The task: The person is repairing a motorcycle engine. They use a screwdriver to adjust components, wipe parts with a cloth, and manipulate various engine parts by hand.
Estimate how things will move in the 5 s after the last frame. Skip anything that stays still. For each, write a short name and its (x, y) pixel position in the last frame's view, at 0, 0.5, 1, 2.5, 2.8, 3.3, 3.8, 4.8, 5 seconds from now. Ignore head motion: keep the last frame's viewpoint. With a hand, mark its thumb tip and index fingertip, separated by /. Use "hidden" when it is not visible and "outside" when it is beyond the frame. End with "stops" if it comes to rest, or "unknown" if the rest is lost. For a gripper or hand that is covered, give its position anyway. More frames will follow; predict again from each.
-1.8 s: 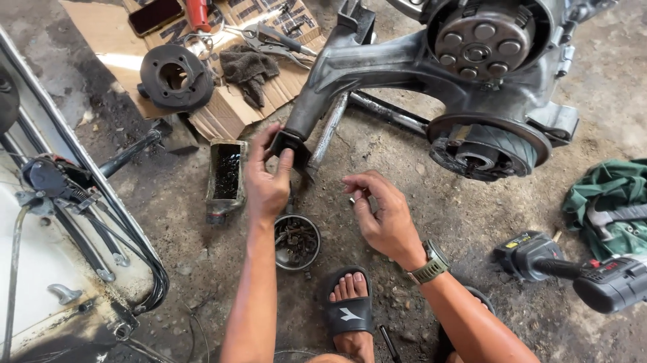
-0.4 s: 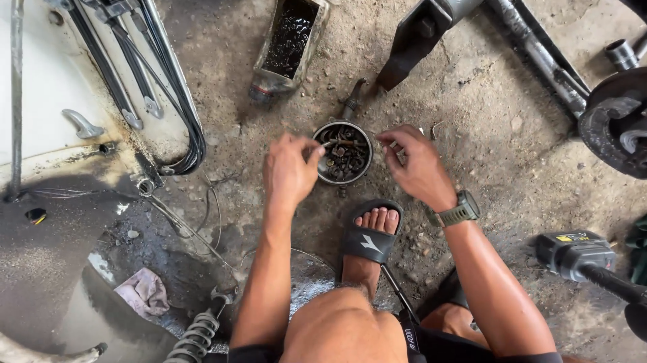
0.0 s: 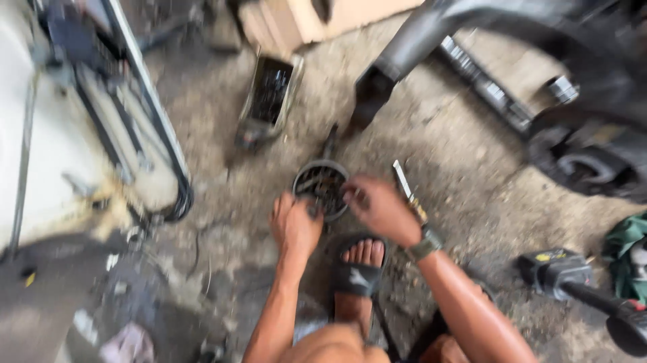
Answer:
left hand: (321, 210)/(311, 208) (438, 91)/(423, 62) (407, 19)/(398, 11) (408, 18)/(401, 12) (407, 19)/(401, 14) (407, 20)/(401, 14) (404, 19)/(399, 13) stops
right hand: (347, 198)/(343, 190) (496, 53)/(510, 24) outside outside outside outside outside outside outside

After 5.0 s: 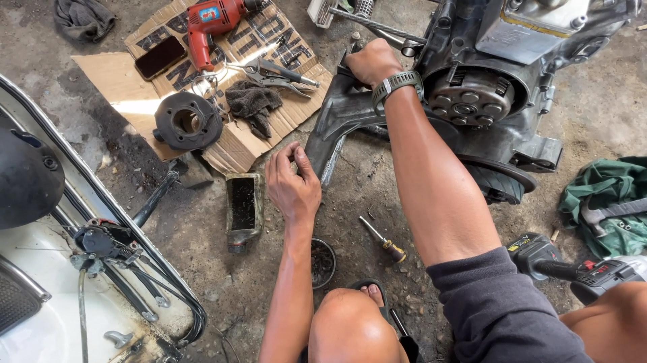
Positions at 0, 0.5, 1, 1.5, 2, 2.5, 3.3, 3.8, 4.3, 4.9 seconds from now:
left hand: (300, 151)/(297, 146) (300, 151)/(297, 145) (299, 150)/(299, 145) (301, 151)/(298, 145) (323, 97)/(315, 93) (326, 85)/(320, 84) (324, 90)/(314, 85) stops
right hand: (357, 66)/(358, 63) (365, 64)/(363, 67) (364, 62)/(363, 63) (361, 60)/(363, 61) (350, 59)/(352, 65) (358, 62)/(348, 66) (345, 60)/(347, 64) (357, 58)/(354, 69) (357, 68)/(354, 77) (347, 65)/(350, 71)

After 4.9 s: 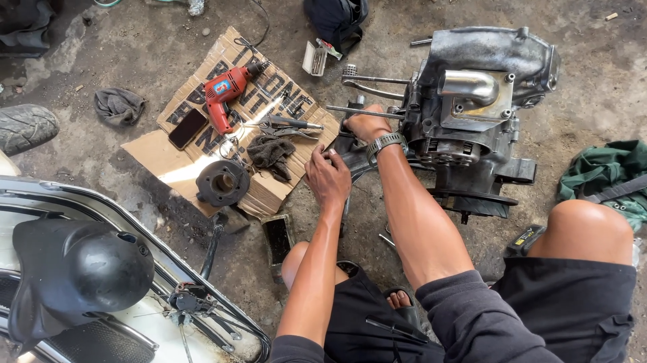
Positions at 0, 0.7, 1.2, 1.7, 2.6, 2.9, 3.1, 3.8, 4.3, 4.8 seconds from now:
right hand: (346, 124)/(349, 126) (346, 122)/(351, 126) (347, 125)/(352, 127) (352, 124)/(353, 128) (349, 125)/(350, 126) (349, 123)/(348, 124) (349, 121)/(346, 129) (347, 131)/(347, 136) (333, 137)/(330, 138) (454, 176)/(436, 164)

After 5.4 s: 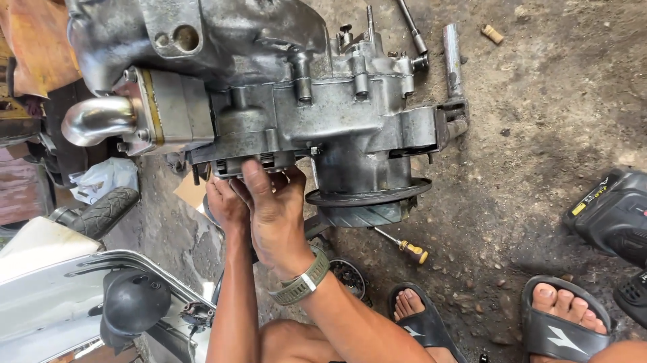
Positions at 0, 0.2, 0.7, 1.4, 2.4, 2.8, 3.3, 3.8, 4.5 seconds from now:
left hand: (216, 174)/(223, 173) (218, 180)/(223, 179) (219, 180)/(223, 178) (216, 176)/(224, 170) (212, 189)/(213, 179) (216, 187)/(216, 177) (216, 187)/(215, 178) (215, 188)/(214, 179) (223, 186)/(221, 178)
right hand: (249, 165)/(274, 163) (236, 172)/(285, 163) (225, 170)/(277, 159) (216, 208)/(207, 202) (237, 139)/(242, 137) (224, 144)/(231, 145) (232, 138)/(239, 141) (227, 140)/(231, 141) (240, 135)/(247, 133)

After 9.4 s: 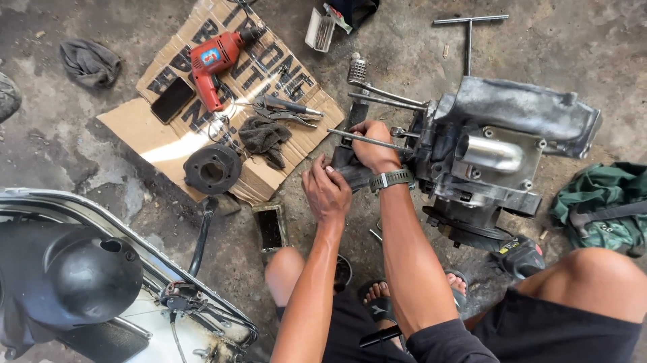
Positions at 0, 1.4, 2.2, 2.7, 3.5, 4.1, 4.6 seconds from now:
right hand: (356, 132)/(351, 131) (353, 129)/(357, 131) (350, 123)/(354, 127) (350, 129)/(351, 126) (358, 134)/(357, 132) (370, 132)/(359, 120) (356, 128)/(347, 126)

